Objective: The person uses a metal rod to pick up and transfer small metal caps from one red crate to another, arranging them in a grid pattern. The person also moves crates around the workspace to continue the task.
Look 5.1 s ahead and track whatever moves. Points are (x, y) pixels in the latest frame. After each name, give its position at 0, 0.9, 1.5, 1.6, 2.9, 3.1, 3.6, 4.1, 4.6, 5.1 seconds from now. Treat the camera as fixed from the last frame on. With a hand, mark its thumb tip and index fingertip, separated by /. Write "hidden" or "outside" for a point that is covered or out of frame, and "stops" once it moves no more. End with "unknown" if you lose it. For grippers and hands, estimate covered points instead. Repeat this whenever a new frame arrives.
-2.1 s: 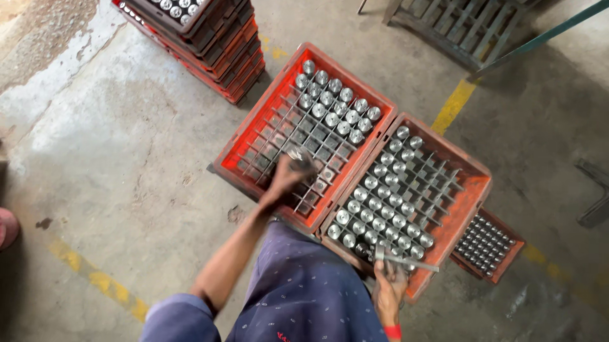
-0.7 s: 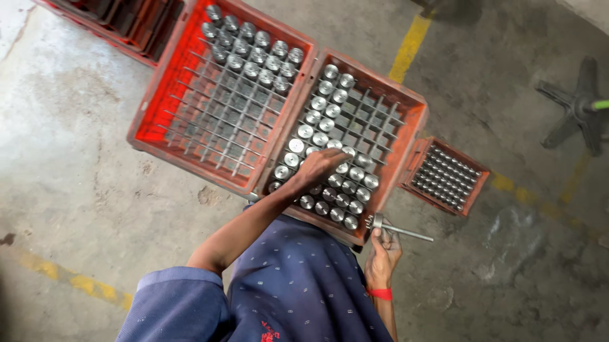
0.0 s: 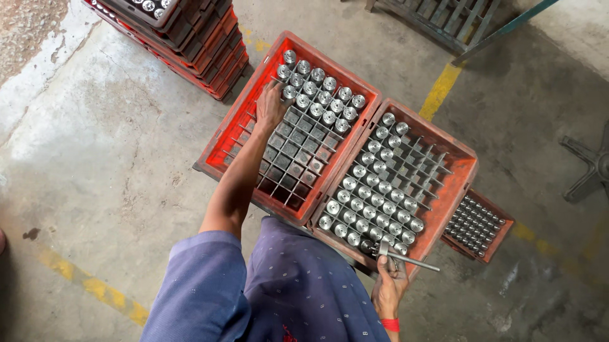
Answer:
metal gauge with rod handle: (398, 256) (384, 251) (446, 268) (440, 270) (390, 238) (391, 240) (427, 256) (424, 266) (408, 264) (395, 248)
shiny metal cylinder: (277, 88) (356, 250) (415, 210) (420, 209) (424, 211) stops
shiny metal cylinder: (303, 101) (303, 101) (303, 101) (303, 101) (334, 213) (352, 244) (363, 226) (390, 172) stops
shiny metal cylinder: (317, 109) (317, 109) (317, 109) (317, 109) (317, 109) (317, 109) (317, 109) (317, 109) (317, 109) (305, 139)
left hand: (298, 100)/(289, 82) (354, 261)/(360, 237) (401, 216)/(412, 197) (402, 214)/(422, 207) (342, 221)/(345, 201) (352, 255)/(354, 238) (360, 237)/(369, 214) (376, 171)/(389, 162) (319, 119)/(312, 98) (313, 147)/(311, 145)
right hand: (382, 257)/(389, 248) (366, 260)/(375, 239) (422, 268)/(432, 259) (417, 270)/(427, 259) (372, 243)/(381, 228) (373, 251)/(380, 231) (407, 259)/(415, 245) (406, 268)/(414, 257) (391, 266)/(399, 256) (378, 252)/(385, 239)

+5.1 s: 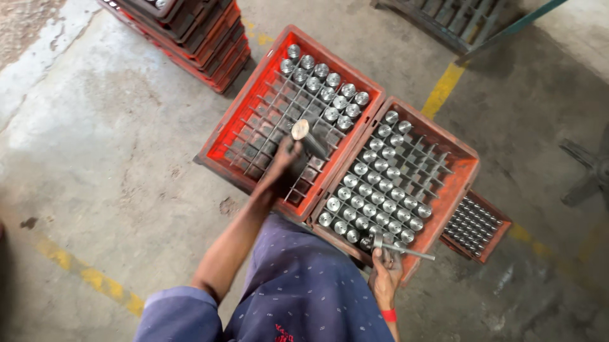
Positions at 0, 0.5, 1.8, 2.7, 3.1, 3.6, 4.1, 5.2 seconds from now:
metal gauge with rod handle: (393, 247) (382, 238) (403, 260) (388, 230) (384, 244) (428, 261) (409, 261) (379, 230)
shiny metal cylinder: (306, 136) (350, 242) (403, 161) stops
shiny metal cylinder: (331, 114) (331, 114) (331, 114) (348, 228) (360, 250) (411, 150) stops
shiny metal cylinder: (344, 123) (344, 123) (344, 123) (344, 123) (344, 123) (344, 123) (341, 126) (348, 232)
left hand: (314, 144)/(313, 142) (353, 252)/(353, 228) (325, 123)/(320, 106) (344, 239)/(347, 222) (357, 262)/(361, 237) (399, 156)/(411, 131) (340, 128)/(339, 120) (346, 241)/(346, 224)
right hand: (376, 250)/(384, 237) (363, 250)/(371, 228) (386, 261)/(394, 251) (368, 240)/(377, 222) (369, 257)/(376, 237) (410, 262)/(419, 252) (394, 261)/(400, 251) (362, 241)/(370, 223)

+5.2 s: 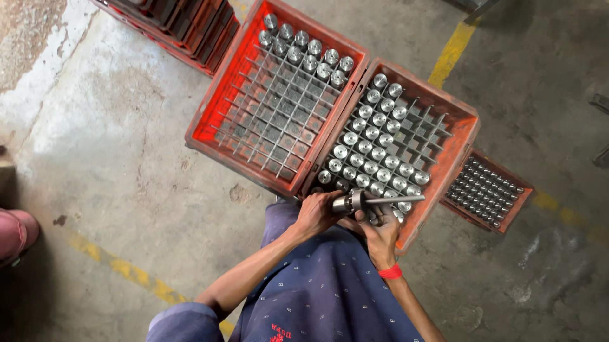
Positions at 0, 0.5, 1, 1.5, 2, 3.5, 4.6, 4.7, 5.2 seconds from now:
metal gauge with rod handle: (376, 200) (429, 212) (424, 232) (407, 233) (390, 208) (422, 235) (389, 204) (386, 210) (437, 219)
shiny metal cylinder: (342, 203) (361, 170) (409, 99) stops
shiny metal cylinder: (324, 70) (324, 70) (324, 70) (324, 70) (322, 139) (398, 147) stops
shiny metal cylinder: (338, 78) (338, 78) (338, 78) (338, 78) (338, 78) (338, 78) (350, 209) (352, 213) (373, 179)
left hand: (344, 214)/(343, 198) (362, 180)/(361, 157) (384, 112)/(396, 96) (326, 81)/(326, 60) (335, 153)/(328, 157) (335, 106)/(339, 94) (352, 221)/(353, 205) (355, 224)/(356, 205) (369, 192)/(371, 171)
right hand: (358, 212)/(367, 194) (408, 216)/(418, 205) (404, 233)/(412, 223) (390, 235)/(397, 225) (371, 215)/(381, 201) (405, 237)/(413, 229) (370, 216)/(378, 198) (367, 222)/(376, 201) (416, 225)/(425, 215)

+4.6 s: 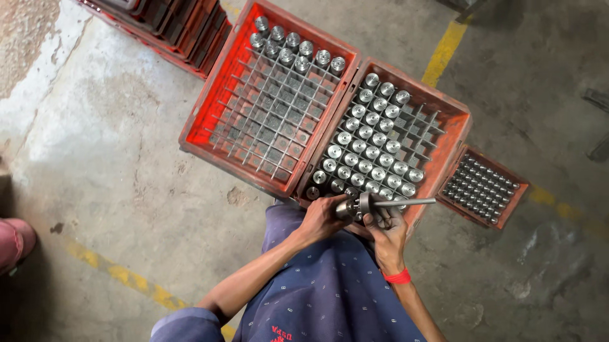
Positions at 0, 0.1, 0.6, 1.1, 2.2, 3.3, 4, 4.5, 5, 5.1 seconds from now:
metal gauge with rod handle: (384, 203) (382, 209) (433, 217) (419, 230) (380, 199) (429, 234) (392, 229) (388, 228) (396, 206) (396, 211)
shiny metal cylinder: (345, 209) (347, 213) (368, 178) (402, 134) stops
shiny metal cylinder: (338, 64) (338, 64) (338, 64) (338, 64) (332, 194) (401, 153) (408, 154) stops
shiny metal cylinder: (302, 64) (302, 64) (302, 64) (302, 64) (302, 64) (302, 64) (297, 59) (303, 64) (348, 199) (357, 212)
left hand: (348, 221)/(349, 204) (351, 224)/(352, 205) (365, 191)/(366, 170) (371, 124)/(382, 111) (333, 207)/(334, 187) (388, 156)/(397, 148) (303, 71)/(305, 49) (311, 77)/(303, 58) (342, 212)/(348, 196) (351, 221)/(352, 205)
right hand: (366, 216)/(374, 197) (363, 221)/(371, 200) (413, 223)/(421, 213) (403, 232)/(408, 226) (361, 210)/(370, 191) (413, 237)/(415, 230) (377, 231)/(382, 223) (370, 233)/(379, 222) (375, 217)/(384, 202) (376, 225)/(384, 207)

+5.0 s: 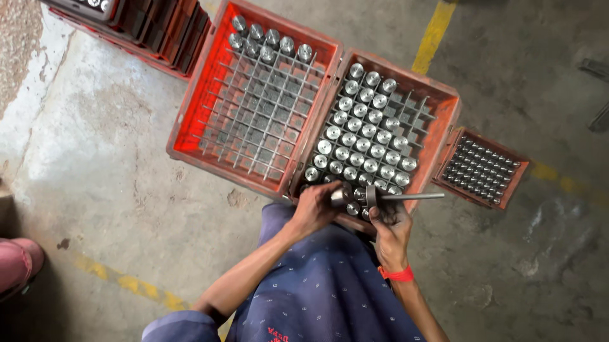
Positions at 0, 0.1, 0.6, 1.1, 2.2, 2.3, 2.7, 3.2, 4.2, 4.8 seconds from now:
metal gauge with rod handle: (391, 197) (392, 202) (436, 222) (427, 236) (383, 202) (383, 199) (381, 207) (439, 221) (401, 233) (378, 196)
shiny metal cylinder: (341, 195) (350, 207) (368, 190) (415, 149) stops
shiny metal cylinder: (304, 52) (304, 52) (304, 52) (304, 52) (324, 178) (333, 199) (352, 216) (401, 128) stops
shiny metal cylinder: (267, 54) (267, 54) (267, 54) (267, 54) (267, 54) (267, 54) (267, 54) (267, 54) (264, 61) (342, 203)
left hand: (338, 207)/(343, 190) (348, 216)/(347, 199) (365, 204)/(364, 176) (367, 145)/(372, 139) (334, 187)/(337, 177) (337, 211)/(338, 197) (354, 232)/(356, 208) (397, 137)/(405, 118) (280, 70)/(265, 52) (345, 212)/(344, 195)
right hand: (371, 210)/(379, 193) (372, 217)/(379, 198) (413, 227)/(425, 211) (407, 242)/(414, 231) (365, 211)/(374, 193) (365, 213)/(374, 192) (367, 226)/(372, 202) (421, 225)/(427, 216) (386, 236)/(393, 228) (360, 211)/(368, 189)

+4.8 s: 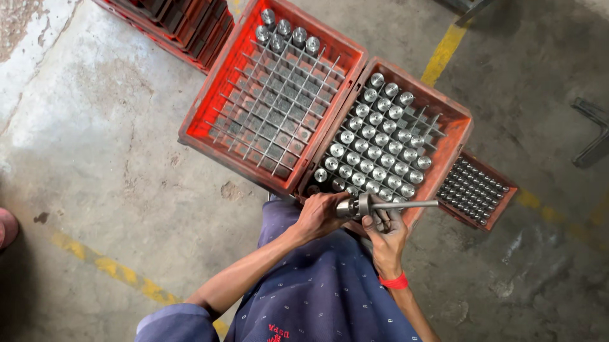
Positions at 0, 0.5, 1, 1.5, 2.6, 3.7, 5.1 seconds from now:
metal gauge with rod handle: (383, 205) (431, 222) (429, 242) (405, 245) (382, 224) (420, 242) (384, 222)
shiny metal cylinder: (346, 208) (361, 189) (426, 148) stops
shiny metal cylinder: (312, 44) (312, 44) (312, 44) (312, 44) (349, 224) (410, 122) (410, 122)
shiny metal cylinder: (277, 43) (277, 43) (277, 43) (277, 43) (277, 43) (277, 43) (349, 223)
left hand: (348, 217)/(349, 200) (364, 203)/(366, 180) (409, 149)/(422, 139) (309, 58)/(308, 39) (351, 237)/(359, 210) (312, 77)/(302, 55) (349, 237)/(357, 211)
right hand: (365, 217)/(373, 197) (410, 223)/(418, 215) (412, 242)/(416, 234) (391, 246)/(394, 238) (363, 234)/(373, 213) (403, 244)/(409, 237) (362, 235)/(371, 211)

